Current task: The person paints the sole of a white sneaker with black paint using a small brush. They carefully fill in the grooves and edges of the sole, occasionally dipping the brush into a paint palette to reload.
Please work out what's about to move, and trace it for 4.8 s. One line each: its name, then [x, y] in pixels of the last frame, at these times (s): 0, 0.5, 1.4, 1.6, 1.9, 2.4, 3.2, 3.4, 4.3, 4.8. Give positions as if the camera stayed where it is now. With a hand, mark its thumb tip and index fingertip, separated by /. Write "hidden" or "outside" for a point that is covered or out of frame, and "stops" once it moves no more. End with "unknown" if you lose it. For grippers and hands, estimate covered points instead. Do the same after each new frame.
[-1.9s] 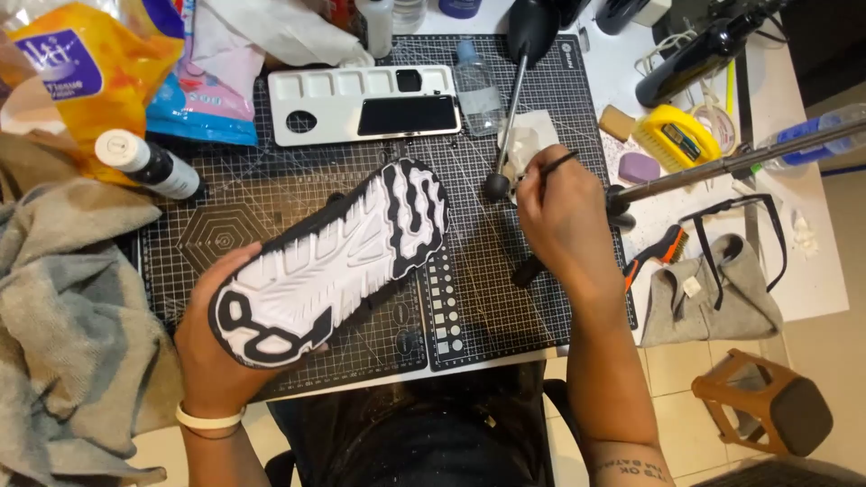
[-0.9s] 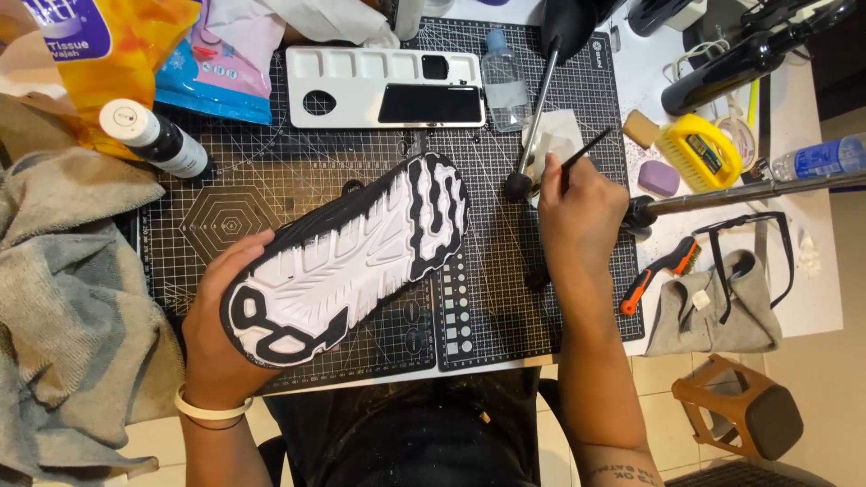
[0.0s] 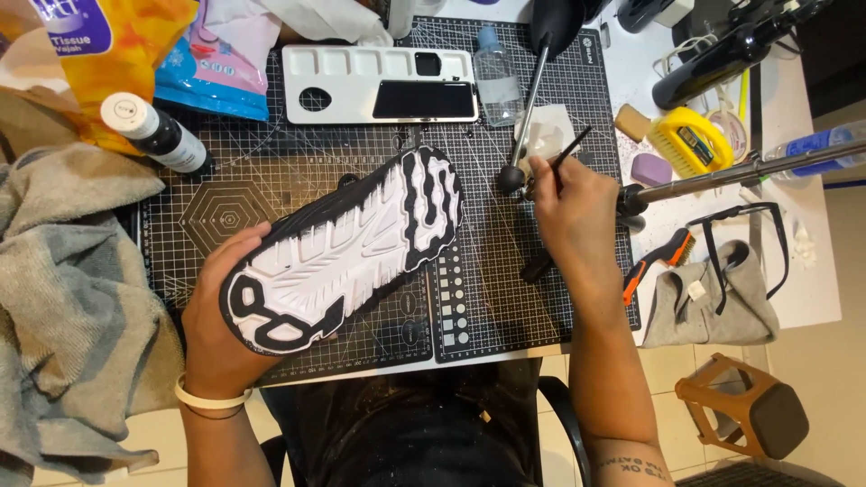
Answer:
black-handled paintbrush: [562, 156] [540, 38] [478, 18] [478, 19] [478, 22] [571, 148] [526, 155] [521, 149] [519, 145] [509, 114]
left hand: [310, 318]/[253, 243] [326, 337]/[248, 238] [325, 333]/[237, 234] [325, 330]/[238, 236] [325, 329]/[240, 230] [326, 330]/[247, 234] stops
right hand: [537, 157]/[554, 201] [502, 25]/[483, 46] [446, 25]/[449, 46] [446, 24]/[446, 45] [449, 25]/[448, 42] [533, 143]/[516, 160] [477, 153]/[468, 165] [477, 154]/[465, 181] [476, 138]/[464, 150] [466, 113]/[457, 132]

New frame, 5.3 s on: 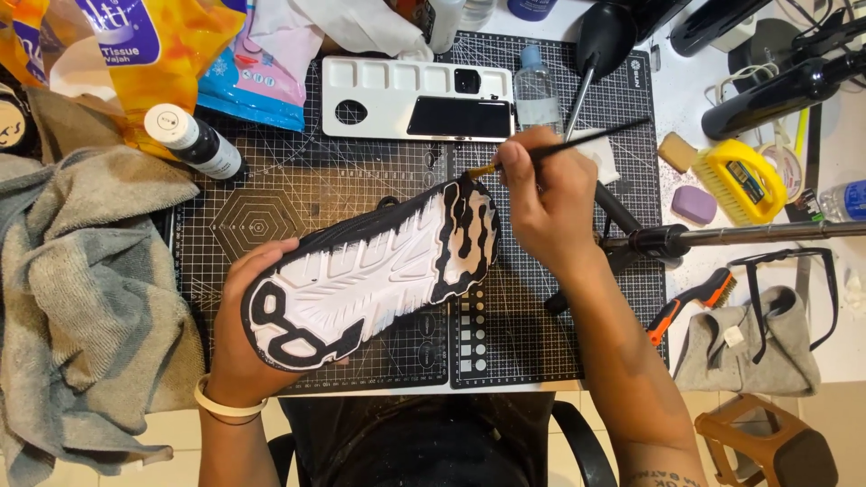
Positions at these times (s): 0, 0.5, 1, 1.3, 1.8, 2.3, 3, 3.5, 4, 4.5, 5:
black-handled paintbrush: [555, 147] [554, 166] [561, 197] [566, 195] [561, 195] [553, 186] [557, 213] [542, 192] [556, 234] [551, 246] [560, 240]
left hand: [336, 347]/[277, 256] [340, 352]/[279, 255] [340, 354]/[279, 255] [340, 355]/[278, 255] [346, 322]/[281, 252] [345, 319]/[280, 250] stops
right hand: [510, 147]/[498, 163] [511, 160]/[497, 174] [513, 190]/[497, 205] [529, 187]/[509, 197] [511, 175]/[499, 188] [501, 171]/[494, 182] [510, 219]/[494, 241] [492, 206]/[483, 228] [499, 224]/[487, 231] [503, 246]/[487, 252] [516, 230]/[501, 237]

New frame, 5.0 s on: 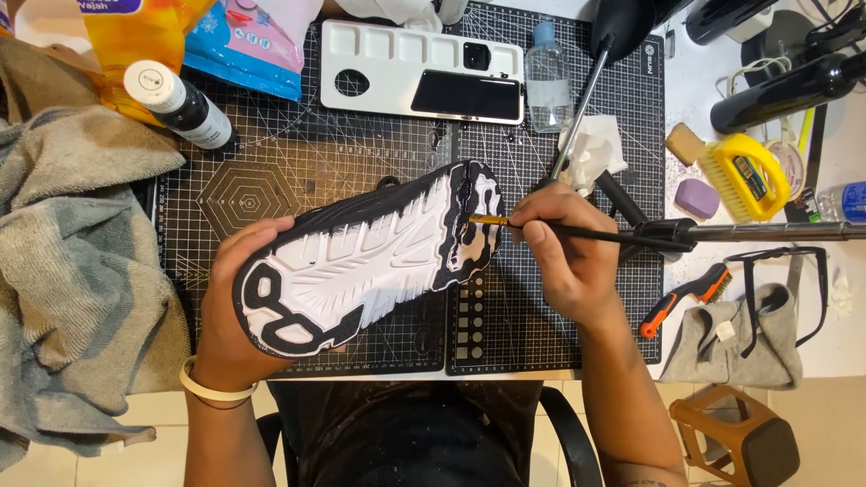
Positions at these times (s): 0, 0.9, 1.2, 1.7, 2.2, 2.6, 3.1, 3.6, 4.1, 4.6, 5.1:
black-handled paintbrush: [574, 231] [533, 217] [509, 205] [520, 196] [548, 247] [563, 256] [631, 195] [547, 15] [623, 117] [598, 233] [591, 217]
left hand: [338, 301]/[274, 230] [335, 306]/[270, 233] [333, 309]/[271, 233] [335, 313]/[271, 232] [330, 304]/[270, 233] [340, 308]/[275, 231] [358, 353]/[273, 233] [358, 351]/[273, 241] [363, 349]/[277, 241] stops
right hand: [529, 219]/[511, 225] [481, 207]/[481, 210] [458, 215]/[470, 218] [467, 198]/[479, 202] [491, 244]/[492, 247] [518, 252]/[497, 259] [592, 169]/[564, 185] [512, 15]/[506, 36] [608, 97]/[586, 125] [557, 228]/[540, 233] [544, 213]/[534, 226]

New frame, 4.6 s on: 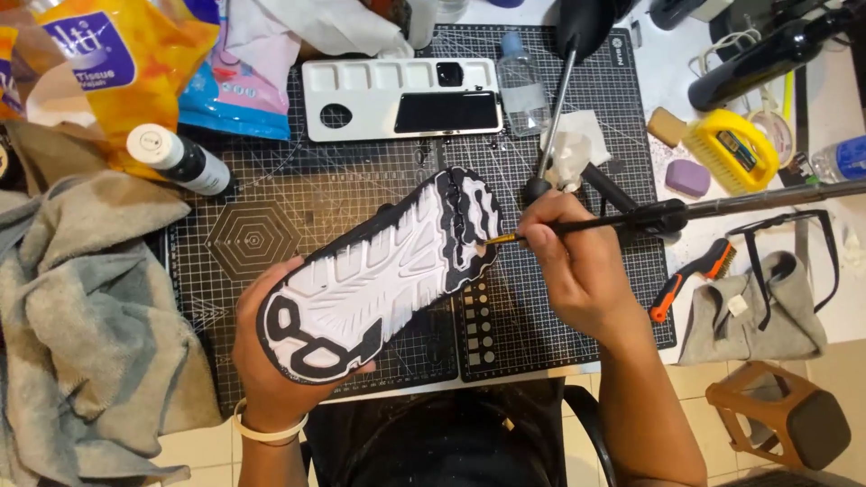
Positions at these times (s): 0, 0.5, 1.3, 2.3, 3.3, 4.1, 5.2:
black-handled paintbrush: [575, 226] [567, 212] [566, 240] [517, 193] [550, 195] [553, 179] [578, 171]
right hand: [535, 227]/[522, 233] [522, 213]/[516, 227] [510, 245]/[508, 246] [478, 227]/[474, 231] [500, 202]/[505, 204] [502, 197]/[496, 209] [533, 170]/[524, 187]

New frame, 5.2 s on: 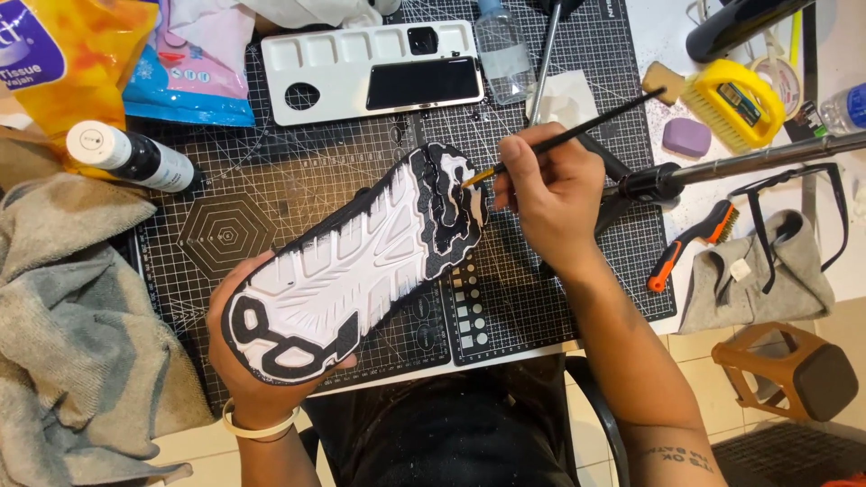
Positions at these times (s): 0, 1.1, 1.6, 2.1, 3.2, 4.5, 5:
black-handled paintbrush: [559, 139] [522, 191] [525, 112] [539, 107] outside [536, 112] [534, 112]
right hand: [509, 141]/[502, 160] [462, 186]/[477, 179] [477, 120]/[476, 136] [488, 119]/[488, 129] outside/[437, 9] [491, 121]/[488, 141] [496, 117]/[494, 135]

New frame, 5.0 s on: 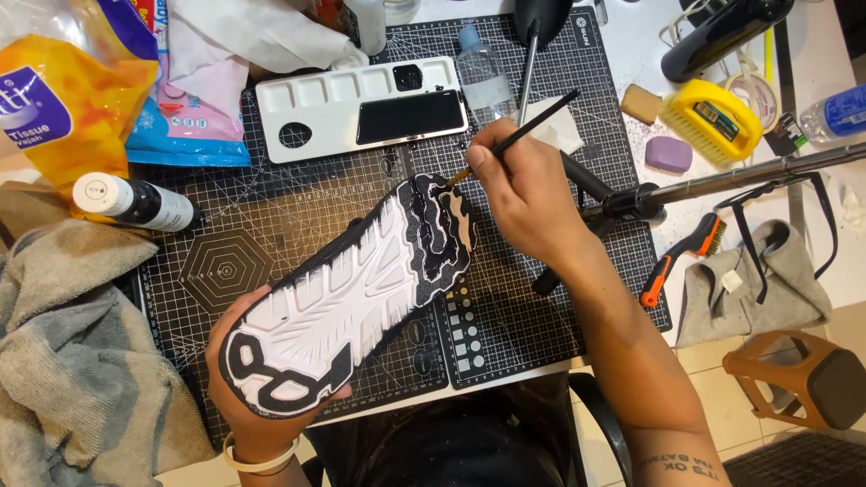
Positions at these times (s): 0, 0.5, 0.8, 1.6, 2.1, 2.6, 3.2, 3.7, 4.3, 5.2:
black-handled paintbrush: [509, 141] [512, 140] [522, 139] [517, 139] [524, 134] [524, 129] [516, 140] [532, 140] [532, 135] [517, 152]
right hand: [474, 147]/[473, 164] [464, 150]/[467, 159] [478, 150]/[474, 165] [482, 149]/[480, 164] [487, 147]/[488, 170] [487, 142]/[490, 164] [477, 156]/[478, 170] [488, 149]/[486, 159] [489, 146]/[487, 163] [484, 173]/[491, 197]

